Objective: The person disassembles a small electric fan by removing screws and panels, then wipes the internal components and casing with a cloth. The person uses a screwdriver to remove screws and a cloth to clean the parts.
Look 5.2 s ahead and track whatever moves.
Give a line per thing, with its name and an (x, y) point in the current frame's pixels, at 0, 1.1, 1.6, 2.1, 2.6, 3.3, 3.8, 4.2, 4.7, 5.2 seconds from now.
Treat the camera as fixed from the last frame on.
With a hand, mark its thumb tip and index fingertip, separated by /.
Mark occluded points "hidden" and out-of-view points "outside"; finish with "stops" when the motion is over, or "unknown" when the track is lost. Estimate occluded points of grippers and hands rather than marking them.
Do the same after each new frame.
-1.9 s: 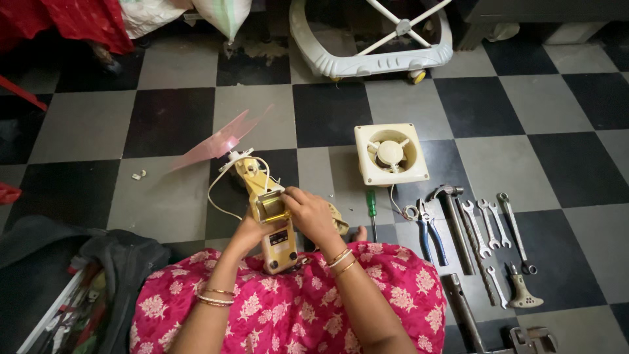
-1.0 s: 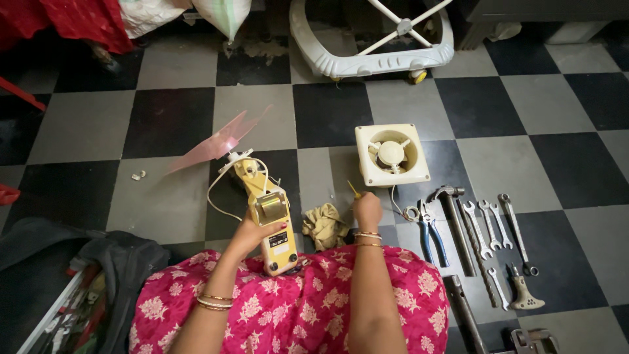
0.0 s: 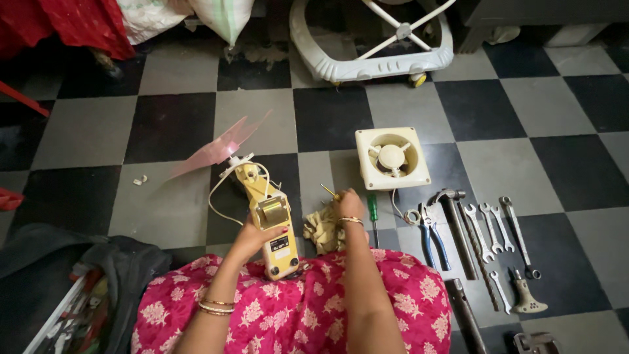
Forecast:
small yellow screwdriver: (335, 197) hidden (352, 174) (277, 215) (277, 223) (283, 220) (282, 221) (281, 225) (284, 224) (279, 227)
left hand: (283, 229)/(273, 206) (282, 229)/(273, 206) (286, 229)/(277, 208) (280, 231)/(277, 209) (281, 229)/(278, 214) (286, 230)/(271, 211) (285, 232)/(280, 212) (287, 229)/(284, 222) (285, 234)/(273, 210) (285, 236)/(279, 214)
right hand: (334, 198)/(336, 195) (359, 202)/(364, 202) (349, 182)/(349, 167) (285, 224)/(286, 212) (277, 233)/(283, 224) (285, 224)/(294, 221) (288, 224)/(286, 219) (286, 231)/(278, 220) (280, 230)/(275, 216) (285, 225)/(282, 236)

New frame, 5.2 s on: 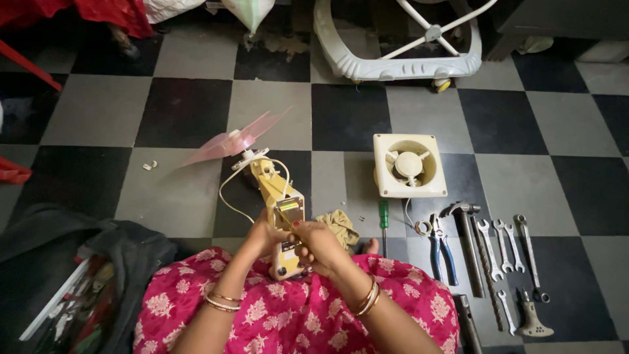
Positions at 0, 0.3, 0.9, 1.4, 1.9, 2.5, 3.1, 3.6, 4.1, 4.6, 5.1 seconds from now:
right hand: (297, 225)/(294, 236) (294, 223)/(288, 233) (296, 234)/(295, 229) (297, 231)/(301, 220) (287, 228)/(295, 235) (298, 228)/(298, 218) (299, 235)/(297, 216) (297, 236)/(299, 223) (301, 231)/(293, 217) (299, 228)/(299, 218) (300, 227)/(302, 220)

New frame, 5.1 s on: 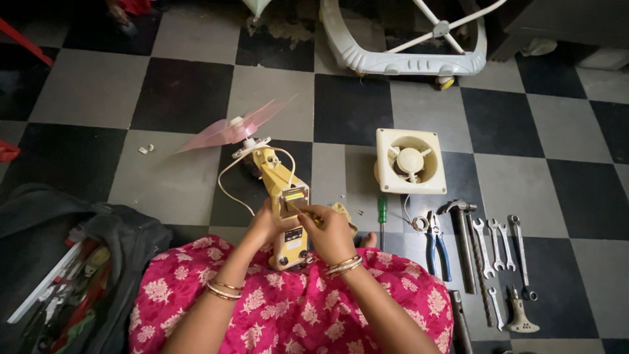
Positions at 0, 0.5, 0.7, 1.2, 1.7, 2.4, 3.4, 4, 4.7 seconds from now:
small yellow screwdriver: (306, 214) (304, 214) (303, 215) (303, 213) (299, 210) (411, 237) (401, 231) stops
green-handled screwdriver: (382, 218) (382, 218) (382, 218) (382, 218) (382, 218) (382, 218) (382, 218) (383, 212) (360, 199)
right hand: (301, 216)/(303, 208) (298, 216)/(299, 205) (298, 217)/(299, 207) (301, 215)/(301, 210) (298, 214)/(296, 208) (407, 232)/(411, 225) (392, 218)/(397, 215) (388, 204)/(393, 213) (351, 203)/(352, 205)

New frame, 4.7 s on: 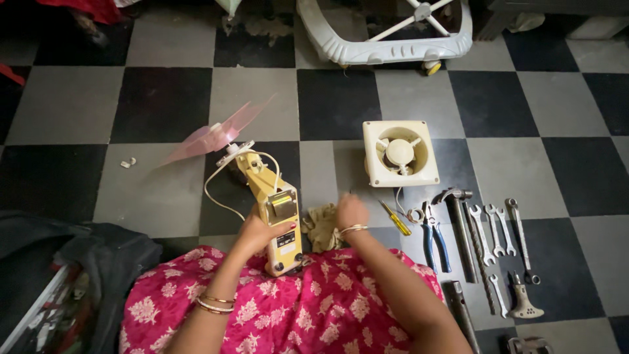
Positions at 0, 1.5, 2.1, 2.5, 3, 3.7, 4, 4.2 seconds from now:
green-handled screwdriver: (350, 195) (352, 191) (336, 186) (356, 189) (355, 183) (345, 190) (353, 171) (347, 214)
right hand: (344, 199)/(346, 201) (362, 192)/(362, 194) (344, 189)/(345, 184) (366, 193)/(366, 194) (355, 186)/(357, 182) (347, 189)/(348, 186) (350, 172)/(356, 160) (345, 213)/(346, 198)

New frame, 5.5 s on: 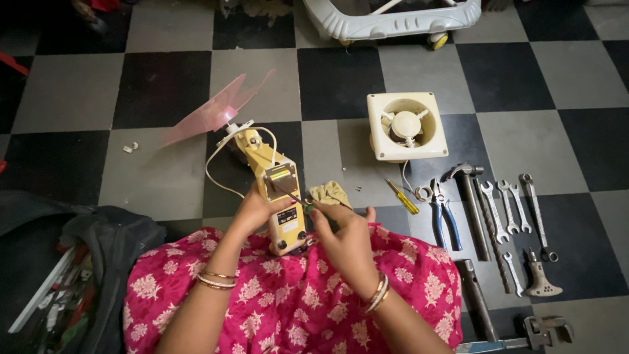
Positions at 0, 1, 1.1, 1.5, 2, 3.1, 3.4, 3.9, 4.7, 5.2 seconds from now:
green-handled screwdriver: (308, 206) (298, 192) (286, 197) (288, 198) (289, 195) (293, 200) (288, 193) (290, 176) (277, 188) (277, 181)
left hand: (290, 200)/(279, 179) (293, 201)/(281, 179) (290, 200)/(286, 188) (288, 204)/(288, 186) (289, 203)/(284, 184) (292, 203)/(287, 185) (292, 202)/(285, 179) (288, 201)/(284, 178) (282, 186)/(280, 181) (283, 189)/(283, 183)
right hand: (316, 213)/(314, 209) (309, 213)/(304, 202) (302, 224)/(298, 208) (285, 206)/(277, 201) (289, 196)/(299, 214) (286, 210)/(296, 204) (294, 195)/(284, 178) (300, 198)/(290, 185) (267, 186)/(273, 177) (270, 186)/(277, 175)

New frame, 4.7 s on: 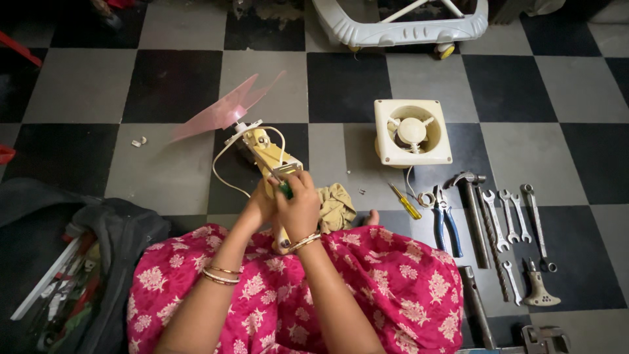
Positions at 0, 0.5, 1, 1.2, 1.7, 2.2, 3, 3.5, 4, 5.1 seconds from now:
green-handled screwdriver: (283, 186) (284, 179) (354, 191) (316, 205) (335, 194) (365, 181) (366, 161) (331, 188) (317, 200) (319, 199)
left hand: (287, 185)/(285, 180) (288, 188)/(288, 182) (297, 200)/(284, 178) (294, 198)/(287, 180) (296, 199)/(282, 177) (296, 200)/(284, 176) (297, 201)/(284, 179) (273, 190)/(261, 160) (269, 183)/(270, 166) (271, 180)/(271, 173)
right hand: (274, 183)/(280, 175) (276, 183)/(284, 173) (336, 181)/(338, 175) (302, 199)/(304, 193) (322, 189)/(327, 187) (370, 184)/(370, 177) (358, 163)/(363, 155) (316, 191)/(312, 177) (302, 206)/(301, 186) (304, 204)/(300, 189)

